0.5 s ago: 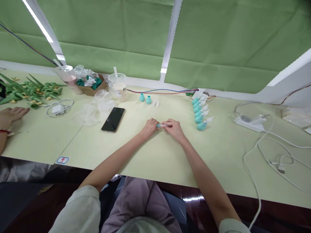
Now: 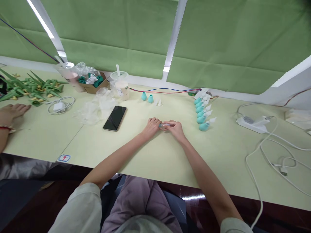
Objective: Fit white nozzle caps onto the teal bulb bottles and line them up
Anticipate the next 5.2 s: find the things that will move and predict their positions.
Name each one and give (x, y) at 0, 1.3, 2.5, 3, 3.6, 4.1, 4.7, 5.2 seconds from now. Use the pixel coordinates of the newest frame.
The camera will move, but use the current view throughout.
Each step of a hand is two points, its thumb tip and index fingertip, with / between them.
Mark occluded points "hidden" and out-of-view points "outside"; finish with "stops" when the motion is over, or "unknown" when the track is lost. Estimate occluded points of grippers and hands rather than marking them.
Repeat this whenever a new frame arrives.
teal bulb bottle: (160, 126) (160, 124) (182, 100) (188, 97) (190, 95) (188, 100) stops
white nozzle cap: (165, 125) (159, 115) (183, 97) (190, 93) (192, 91) (192, 94) stops
white nozzle cap: (160, 103) (160, 103) (160, 103) (160, 103) (160, 103) (159, 104) (157, 105) (156, 110)
left hand: (163, 129)/(161, 124) (156, 116)/(158, 110) (144, 110)/(146, 111) (146, 111)/(147, 113) (147, 112)/(148, 114) (147, 112)/(148, 114) (148, 113)/(149, 115) (147, 115)/(148, 113)
right hand: (162, 125)/(162, 123) (157, 127)/(157, 121) (178, 102)/(180, 101) (185, 98)/(188, 97) (188, 94)/(198, 90) (158, 103)/(157, 103) (157, 103)/(153, 101) (155, 107)/(153, 103)

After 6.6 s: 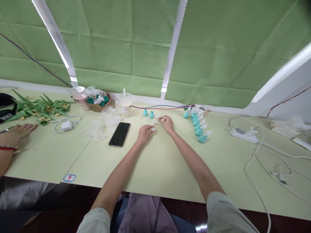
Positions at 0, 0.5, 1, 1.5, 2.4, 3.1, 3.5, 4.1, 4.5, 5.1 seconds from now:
white nozzle cap: (153, 129) (154, 132) (156, 132) (160, 135) stops
left hand: (154, 131)/(154, 128) (155, 133)/(156, 130) (156, 132)/(156, 130) (159, 136)/(160, 137) (158, 135)/(159, 136) stops
right hand: (159, 120)/(158, 120) (157, 130)/(156, 131) (157, 133)/(157, 133) (160, 136)/(160, 135) (160, 135)/(159, 134) (161, 134)/(160, 131) (162, 135)/(162, 134) (162, 134)/(160, 132) (161, 132)/(160, 130) (161, 134)/(161, 133)

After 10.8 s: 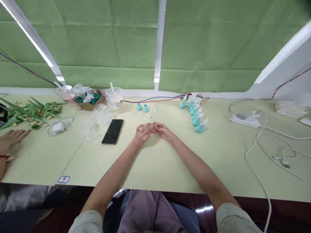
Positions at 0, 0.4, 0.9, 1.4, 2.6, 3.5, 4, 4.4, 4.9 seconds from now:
white nozzle cap: hidden hidden (159, 121) (159, 122) (153, 125) stops
clear plastic nozzle cover: (151, 117) (151, 117) (151, 117) (151, 118) (151, 125) hidden hidden hidden hidden
left hand: (152, 130)/(157, 126) (152, 130)/(157, 127) (149, 124)/(146, 115) (150, 117)/(149, 115) (151, 126)/(152, 124) (149, 127)/(152, 127) (150, 128)/(154, 129) (151, 126)/(154, 122) (150, 125)/(153, 124)
right hand: (155, 127)/(154, 128) (154, 127)/(154, 128) (161, 119)/(159, 122) (161, 119)/(157, 121) (154, 124)/(154, 123) (154, 127)/(154, 129) (154, 128)/(155, 129) (153, 125)/(153, 122) (153, 125)/(153, 123)

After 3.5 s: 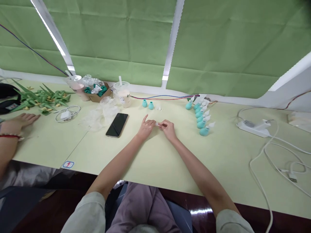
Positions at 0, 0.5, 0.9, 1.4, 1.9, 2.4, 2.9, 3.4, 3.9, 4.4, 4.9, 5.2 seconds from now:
white nozzle cap: (158, 124) (159, 124) (159, 122) (159, 122) (159, 122) (158, 121) (158, 121) (148, 116) (147, 115) (147, 117) (151, 121) (151, 119)
clear plastic nozzle cover: hidden hidden hidden hidden hidden hidden hidden (148, 112) (147, 112) (148, 114) (152, 118) hidden
small translucent nozzle tip: hidden hidden hidden hidden hidden hidden hidden (160, 108) (160, 109) (157, 111) (153, 118) (152, 117)
left hand: (153, 124)/(156, 124) (154, 125)/(157, 126) (155, 123)/(158, 120) (154, 122)/(158, 121) (153, 122)/(157, 121) (154, 122)/(156, 122) (156, 122)/(156, 120) (147, 115)/(150, 116) (146, 113)/(149, 116) (148, 113)/(150, 118) (152, 117)/(154, 122) (152, 116)/(153, 123)
right hand: (158, 124)/(158, 126) (158, 125)/(158, 127) (158, 122)/(157, 119) (158, 122)/(157, 120) (158, 122)/(157, 120) (157, 123)/(157, 120) (159, 121)/(158, 120) (164, 118)/(163, 116) (161, 112)/(161, 110) (158, 112)/(158, 113) (154, 119)/(153, 120) (153, 118)/(151, 121)

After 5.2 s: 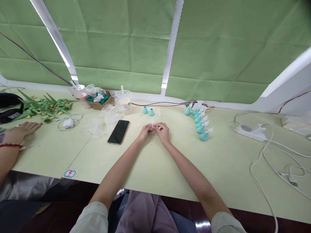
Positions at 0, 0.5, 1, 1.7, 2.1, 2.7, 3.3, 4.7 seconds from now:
right hand: (155, 125)/(153, 127) (154, 126)/(155, 125) (152, 128)/(152, 124) (153, 129)/(151, 122) (153, 127)/(151, 120) (153, 127)/(152, 122) (157, 123)/(153, 123) (155, 124)/(155, 124)

